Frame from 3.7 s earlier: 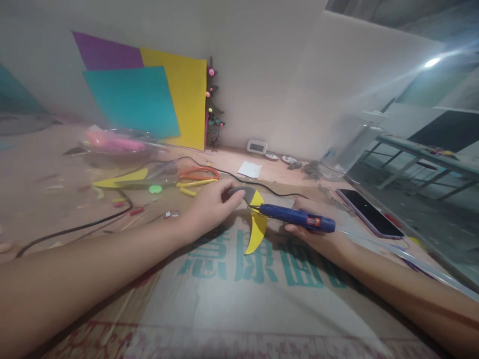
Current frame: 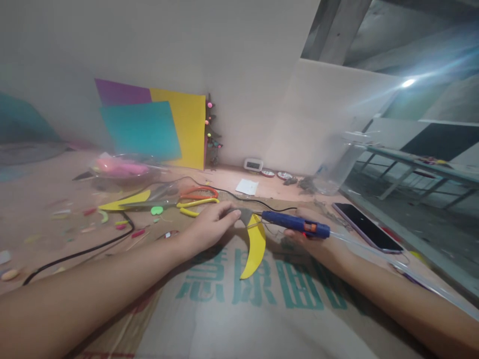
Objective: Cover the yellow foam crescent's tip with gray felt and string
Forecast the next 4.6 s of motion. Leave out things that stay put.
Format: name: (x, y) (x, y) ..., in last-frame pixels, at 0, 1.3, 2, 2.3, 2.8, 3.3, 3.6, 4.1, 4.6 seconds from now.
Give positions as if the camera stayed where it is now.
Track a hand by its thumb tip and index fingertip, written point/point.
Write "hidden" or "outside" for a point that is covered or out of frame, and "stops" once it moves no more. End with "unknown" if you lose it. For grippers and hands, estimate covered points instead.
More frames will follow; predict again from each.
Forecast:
blue hot glue gun: (295, 223) (297, 222) (304, 188) (276, 170) (260, 168) (264, 174) (260, 176) stops
thin gray string: (272, 233) (271, 233) (273, 230) (274, 231) (272, 233) (273, 233) (273, 231) (274, 231) (262, 224)
right hand: (284, 227)/(300, 232) (287, 225)/(292, 230) (301, 190)/(295, 202) (272, 174)/(269, 182) (258, 172)/(259, 179) (264, 178)/(266, 181) (259, 181)/(263, 186) (275, 186)/(271, 185) (262, 220)/(259, 218)

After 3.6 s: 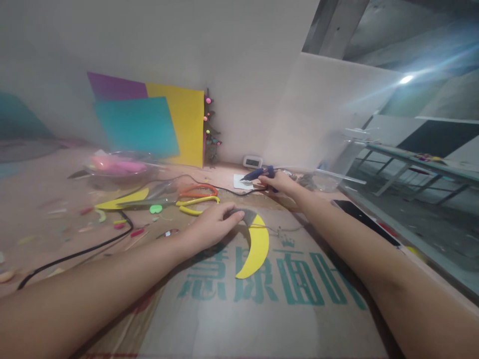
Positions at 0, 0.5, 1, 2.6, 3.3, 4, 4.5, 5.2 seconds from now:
yellow foam crescent with gray felt tip: (257, 228) (257, 227) (256, 223) (259, 243) (259, 225) (264, 235) (265, 243) (263, 218)
thin gray string: (273, 229) (274, 229) (263, 222) (262, 220) (263, 212) (266, 217) hidden hidden
left hand: (244, 213)/(236, 224) (244, 210)/(235, 222) (241, 207)/(234, 219) (248, 223)/(240, 233) (244, 210)/(235, 222) (247, 218)/(242, 228) (249, 226)/(244, 235) (244, 210)/(240, 216)
right hand: (259, 178)/(262, 184) (275, 184)/(271, 183) (263, 218)/(259, 216) (265, 216)/(263, 218) (266, 217)/(267, 228) (270, 213)/(265, 210) (263, 222)/(260, 225) (272, 209)/(271, 218)

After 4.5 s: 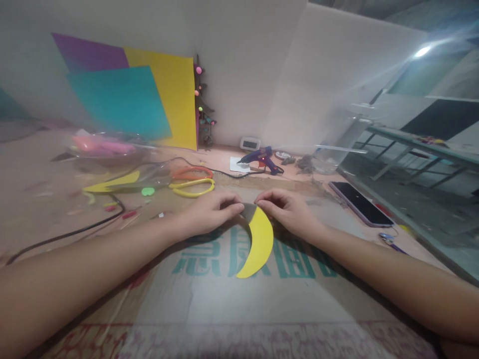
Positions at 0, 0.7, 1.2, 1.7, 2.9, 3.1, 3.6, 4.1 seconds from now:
yellow foam crescent with gray felt tip: (260, 222) (259, 199) (257, 210) (259, 204) (259, 199) (259, 200) (261, 197) (259, 201)
left hand: (244, 207)/(239, 216) (239, 190)/(236, 197) (247, 204)/(241, 203) (244, 198)/(236, 207) (240, 193)/(231, 205) (239, 193)/(230, 205) (239, 188)/(232, 201) (242, 193)/(239, 197)
right hand: (259, 203)/(256, 206) (268, 189)/(267, 198) (256, 203)/(264, 216) (259, 199)/(264, 211) (260, 193)/(266, 207) (260, 194)/(266, 208) (262, 193)/(266, 207) (260, 198)/(268, 212)

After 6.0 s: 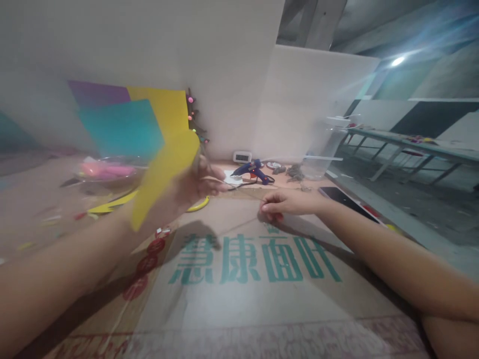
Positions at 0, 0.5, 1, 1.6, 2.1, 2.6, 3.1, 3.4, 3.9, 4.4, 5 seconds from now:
yellow foam crescent with gray felt tip: hidden hidden (210, 168) (246, 222) (248, 217) (250, 217) (251, 226) (251, 228) (252, 230) (252, 235) (260, 211)
thin gray string: (225, 183) (268, 163) (259, 188) (130, 246) (130, 246) (130, 246) (236, 205) (237, 208) (237, 213) (239, 206) (241, 201)
right hand: (263, 211)/(265, 219) (314, 183)/(318, 192) (302, 193)/(298, 189) (251, 207)/(251, 216) (250, 210)/(250, 221) (250, 211)/(252, 221) (245, 214)/(244, 220) (242, 219)/(243, 225) (241, 221)/(242, 226) (239, 226)/(239, 229) (253, 210)/(253, 211)

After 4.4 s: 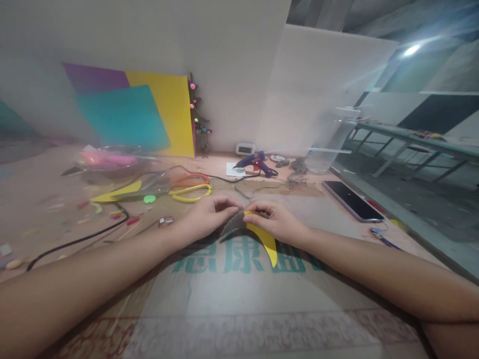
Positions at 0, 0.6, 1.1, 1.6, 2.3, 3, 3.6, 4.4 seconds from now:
yellow foam crescent with gray felt tip: (255, 226) (265, 202) (255, 204) (255, 200) (254, 199) (253, 203) (252, 198) (254, 222)
thin gray string: (242, 197) (245, 192) (243, 188) (245, 183) (239, 182) (241, 187) (237, 187) (242, 199)
left hand: (240, 209)/(242, 211) (233, 191)/(231, 204) (235, 197)/(226, 212) (233, 195)/(228, 209) (233, 195)/(227, 209) (234, 197)/(227, 211) (232, 194)/(225, 208) (238, 211)/(232, 221)
right hand: (243, 217)/(243, 221) (258, 201)/(257, 203) (254, 234)/(252, 212) (265, 199)/(260, 194) (260, 199)/(255, 188) (258, 202)/(247, 186) (251, 211)/(245, 188) (254, 210)/(247, 215)

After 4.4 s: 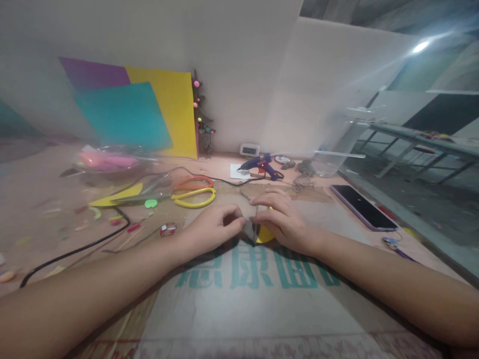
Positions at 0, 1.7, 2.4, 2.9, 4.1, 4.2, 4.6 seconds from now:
blue hot glue gun: (258, 163) (258, 163) (262, 159) (266, 162) (260, 152) (270, 153) (302, 191)
yellow foam crescent with gray felt tip: (262, 231) (265, 204) (264, 202) (264, 203) (264, 205) (263, 204) (255, 196)
thin gray string: (252, 210) hidden (297, 212) (297, 212) (297, 212) (297, 212) (273, 195)
small white paper square: (239, 172) (239, 172) (242, 167) (245, 180) (240, 170) stops
left hand: (245, 220)/(238, 230) (239, 201)/(233, 214) (239, 201)/(233, 215) (240, 203)/(232, 216) (239, 204)/(233, 217) (238, 203)/(232, 215) (232, 195)/(227, 208)

